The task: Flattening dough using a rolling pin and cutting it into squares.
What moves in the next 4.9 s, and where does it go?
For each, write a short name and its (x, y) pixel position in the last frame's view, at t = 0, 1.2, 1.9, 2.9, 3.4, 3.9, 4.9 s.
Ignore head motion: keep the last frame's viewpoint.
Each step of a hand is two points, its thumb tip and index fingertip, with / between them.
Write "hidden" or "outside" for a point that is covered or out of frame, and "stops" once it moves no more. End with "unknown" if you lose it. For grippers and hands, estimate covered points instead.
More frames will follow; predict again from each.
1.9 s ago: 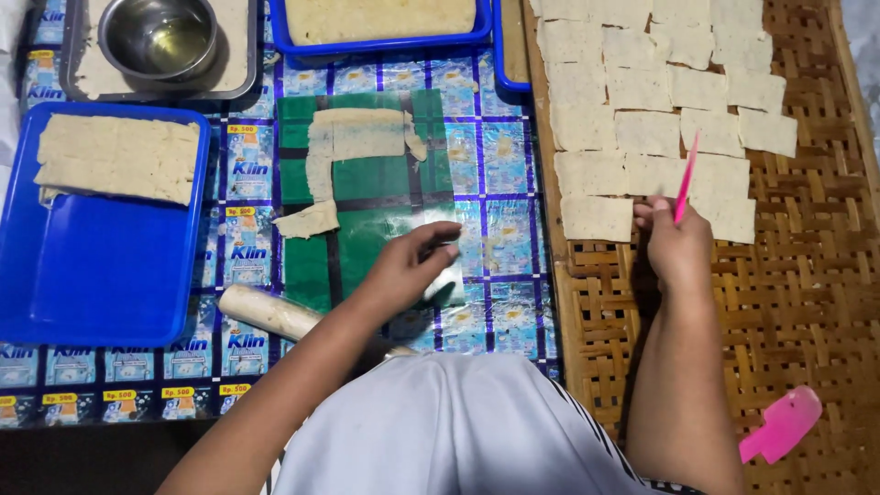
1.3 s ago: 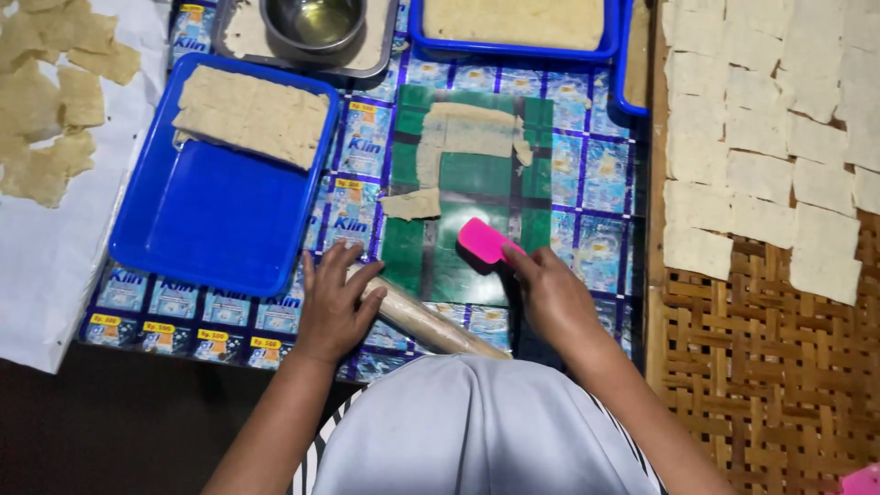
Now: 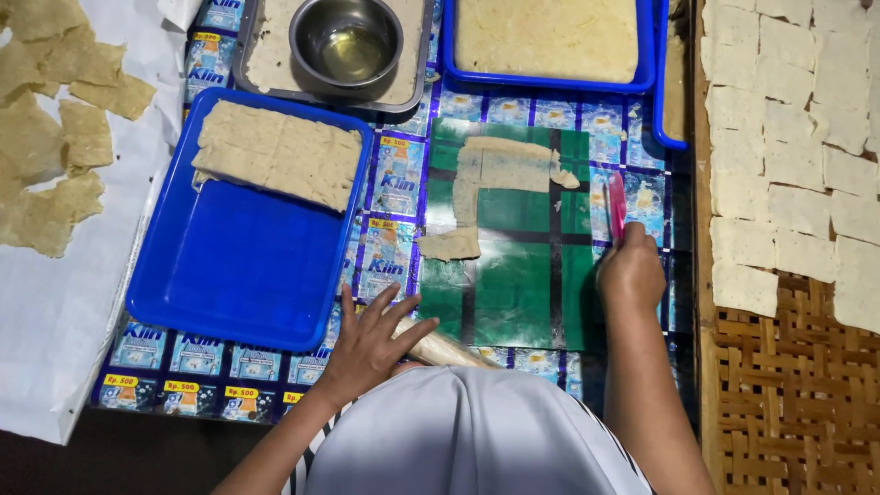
pink plastic spatula: (619, 231) (516, 212) (591, 241) (570, 138) (504, 171) (490, 183) (624, 220)
wooden rolling pin: (435, 346) (448, 351) (461, 353) (460, 349) (457, 346) (459, 350) (477, 350)
right hand: (614, 244)/(621, 236) (526, 213)/(517, 211) (596, 244)/(593, 237) (584, 145)/(574, 137) (504, 188)/(518, 191) (490, 219)/(500, 206) (613, 240)/(629, 248)

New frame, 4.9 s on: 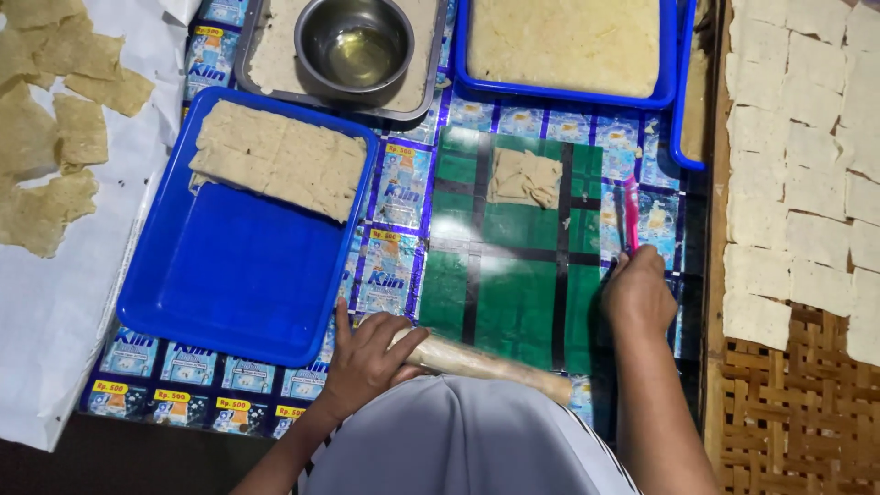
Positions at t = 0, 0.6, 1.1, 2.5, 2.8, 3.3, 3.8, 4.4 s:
wooden rolling pin: (474, 363) (526, 162) (517, 173) (521, 219) (514, 264) (515, 174) (516, 187) (522, 196)
thin sheet of dough: (525, 179) (525, 179) (525, 179) (521, 178) (518, 190) (524, 217) stops
left hand: (426, 366)/(424, 326) (492, 149)/(475, 134) (471, 146)/(460, 149) (462, 230)/(472, 187) (450, 272)/(457, 231) (471, 194)/(473, 150) (462, 149)/(454, 152) (474, 164)/(469, 153)
right hand: (620, 254)/(636, 262) (586, 135)/(591, 154) (579, 167)/(583, 166) (544, 159)/(536, 149) (530, 160)/(527, 160) (574, 154)/(583, 166) (581, 169)/(581, 170) (579, 172)/(583, 151)

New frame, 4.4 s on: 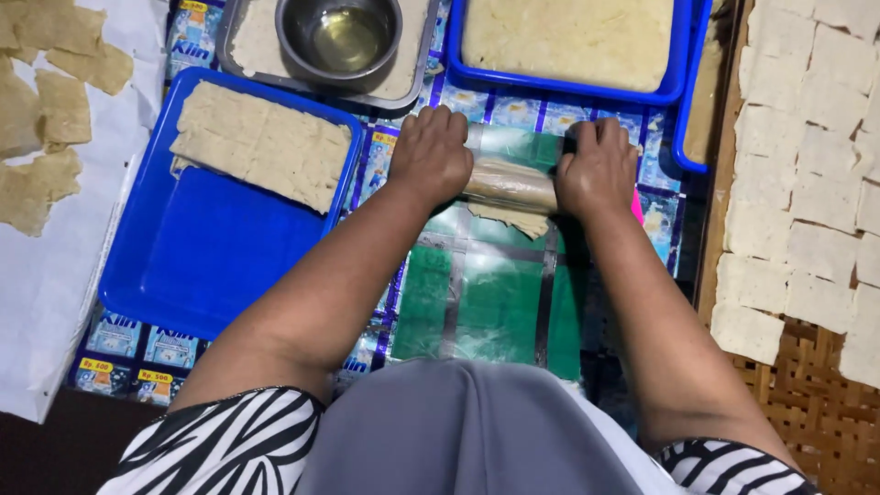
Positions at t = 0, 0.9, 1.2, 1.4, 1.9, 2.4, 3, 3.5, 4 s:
wooden rolling pin: (512, 186) (493, 200) (494, 200) (491, 198) (489, 206) (494, 196) (482, 235) (491, 184) (483, 221)
left hand: (463, 151)/(459, 139) (451, 162)/(450, 128) (450, 162)/(453, 127) (444, 180)/(446, 147) (442, 175)/(442, 129) (446, 150)/(444, 99) (438, 226)/(432, 184) (448, 133)/(445, 88) (445, 212)/(439, 183)
right hand: (571, 162)/(576, 141) (544, 170)/(562, 121) (544, 163)/(565, 122) (546, 183)/(553, 141) (543, 180)/(555, 144) (543, 157)/(560, 111) (528, 232)/(559, 191) (535, 136)/(555, 95) (530, 220)/(559, 190)

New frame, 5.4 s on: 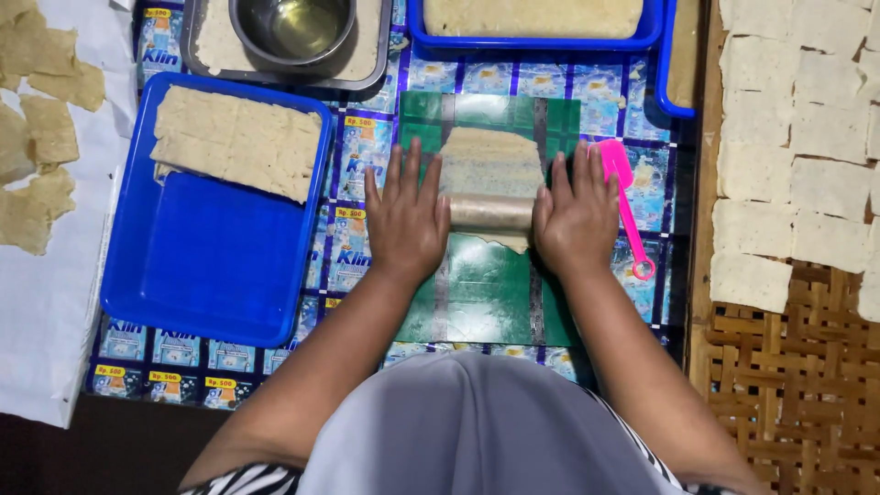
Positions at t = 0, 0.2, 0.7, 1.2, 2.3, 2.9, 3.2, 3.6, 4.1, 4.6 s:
pink plastic spatula: (626, 206) (626, 206) (626, 206) (626, 206) (567, 255) (546, 255) (547, 241) (548, 208) (548, 202) (482, 241)
wooden rolling pin: (491, 213) (487, 220) (500, 166) (487, 232) (435, 331) (434, 329) (435, 327) (437, 326) (437, 329) (416, 331)
left hand: (447, 197)/(438, 157) (444, 220)/(441, 176) (449, 112)/(434, 57) (455, 254)/(448, 211) (420, 300)/(408, 294) (417, 296)/(409, 291) (417, 294)/(410, 289) (417, 294)/(410, 289) (416, 296)/(408, 292) (412, 299)/(404, 299)
right hand: (542, 188)/(559, 151) (541, 211)/(567, 168) (551, 94)/(574, 54) (538, 251)/(557, 208) (560, 281)/(568, 285) (541, 282)/(552, 283) (542, 267)/(554, 264) (541, 236)/(554, 234) (543, 230)/(554, 233) (478, 273)/(491, 271)

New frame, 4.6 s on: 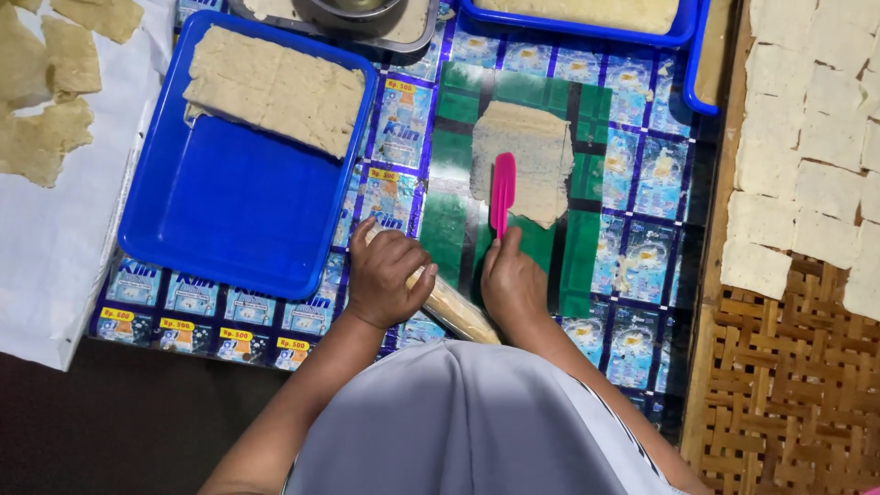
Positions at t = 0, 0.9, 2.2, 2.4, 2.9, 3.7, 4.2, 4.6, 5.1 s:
pink plastic spatula: (502, 214) (486, 189) (598, 136) (590, 141) (586, 140) (538, 131) (599, 189) (590, 192) (571, 192)
right hand: (496, 246)/(507, 246) (482, 223)/(491, 222) (615, 149)/(615, 151) (606, 146)/(608, 151) (603, 147)/(605, 153) (558, 142)/(561, 144) (617, 196)/(615, 201) (607, 199)/(606, 206) (590, 199)/(592, 203)

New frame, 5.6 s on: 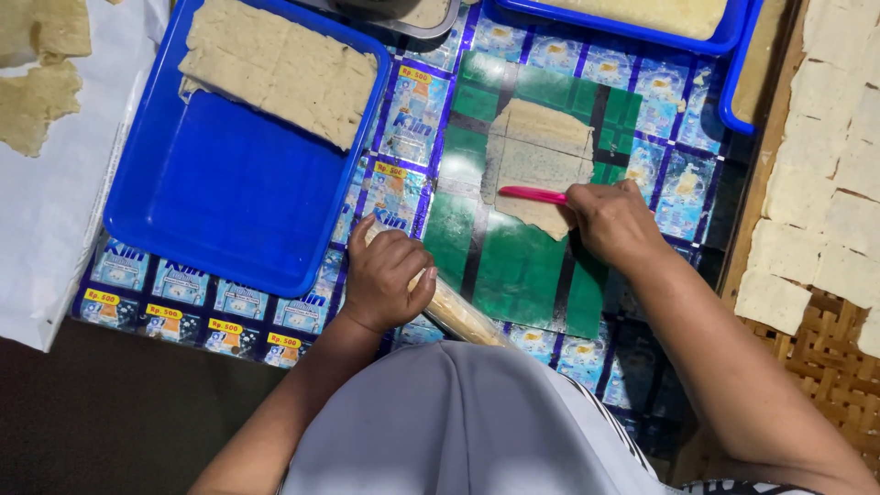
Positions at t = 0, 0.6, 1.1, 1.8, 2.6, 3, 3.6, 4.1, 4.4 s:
pink plastic spatula: (555, 198) (625, 217) (573, 274) (490, 245) (482, 236) (561, 281) (584, 206) (565, 230) (564, 228)
wooden rolling pin: (444, 302) (445, 307) (453, 321) (427, 308) (423, 310) (432, 315) stops
small dough offcut: (533, 216) (533, 216) (533, 216) (473, 206) (422, 205) stops
left hand: (434, 267)/(427, 265) (430, 270)/(425, 267) (426, 268)/(420, 267) (419, 272)/(414, 271) stops
right hand: (570, 205)/(576, 212) (634, 233)/(638, 240) (571, 282)/(562, 290) (497, 277)/(504, 272) (486, 267)/(492, 261) (562, 273)/(546, 276) (584, 209)/(572, 214) (557, 243)/(566, 247) (557, 240)/(565, 246)

